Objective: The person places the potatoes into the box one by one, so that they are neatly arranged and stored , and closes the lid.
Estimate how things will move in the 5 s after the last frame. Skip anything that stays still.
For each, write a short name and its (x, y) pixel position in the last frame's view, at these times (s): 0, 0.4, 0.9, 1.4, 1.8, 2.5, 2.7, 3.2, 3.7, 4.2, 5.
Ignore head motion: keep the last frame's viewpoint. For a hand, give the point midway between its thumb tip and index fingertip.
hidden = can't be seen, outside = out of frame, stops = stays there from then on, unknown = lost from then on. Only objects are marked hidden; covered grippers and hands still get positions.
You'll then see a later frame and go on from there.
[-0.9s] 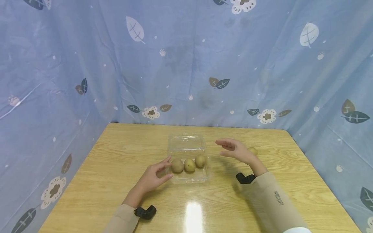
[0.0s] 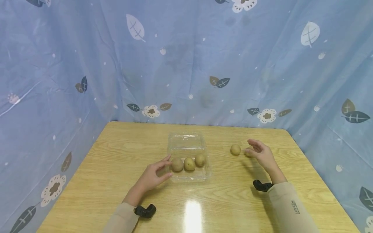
oval yellow potato: (249, 152) (249, 152) (251, 152) (251, 152) (251, 152) (250, 146) (247, 145) (235, 148) (224, 150) (214, 152) (196, 161)
right hand: (249, 145) (255, 146) (254, 148) (251, 150) (252, 149) (252, 145) (248, 144) (236, 147) (225, 150) (215, 152) (195, 161)

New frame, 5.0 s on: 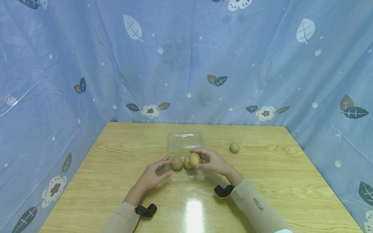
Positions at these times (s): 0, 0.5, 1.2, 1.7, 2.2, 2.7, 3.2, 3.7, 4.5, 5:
oval yellow potato: (195, 159) (189, 164) (185, 169) stops
right hand: (194, 160) (189, 164) (184, 171) (182, 171) (183, 171) (183, 173) (183, 170) (185, 165) (206, 153) (221, 148)

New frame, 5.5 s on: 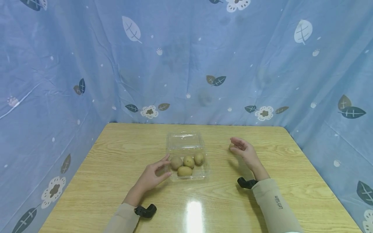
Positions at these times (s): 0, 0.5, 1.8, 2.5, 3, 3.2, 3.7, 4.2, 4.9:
round yellow potato: (233, 148) (233, 148) (230, 147) (211, 150) (202, 158) (200, 161) (200, 166) (200, 169) (199, 170)
right hand: (233, 144) (238, 143) (231, 145) (211, 150) (203, 156) (200, 161) (200, 166) (200, 170) (198, 170)

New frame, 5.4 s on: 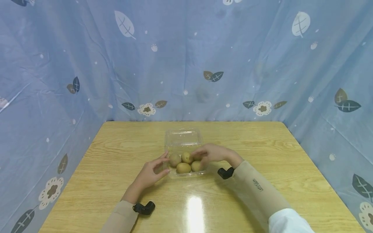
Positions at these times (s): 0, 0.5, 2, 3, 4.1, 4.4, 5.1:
hinged lid of clear plastic box: (183, 137) (183, 137) (183, 137) (183, 130) (184, 131) (184, 133) (185, 143)
right hand: (197, 161) (204, 143) (202, 138) (203, 132) (205, 135) (207, 137) (209, 145)

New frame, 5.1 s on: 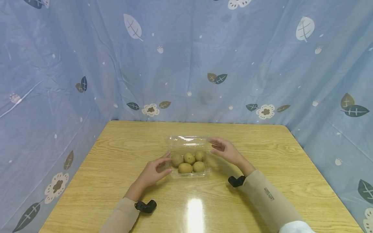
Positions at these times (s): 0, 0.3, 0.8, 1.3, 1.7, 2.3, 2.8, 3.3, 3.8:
hinged lid of clear plastic box: (188, 144) (188, 149) (188, 155) (187, 156) stops
left hand: (172, 166) (172, 166) (169, 160) (165, 157) (166, 158) (169, 161) stops
right hand: (211, 146) (211, 147) (211, 150) (210, 154) (210, 156) (209, 158) (208, 160) stops

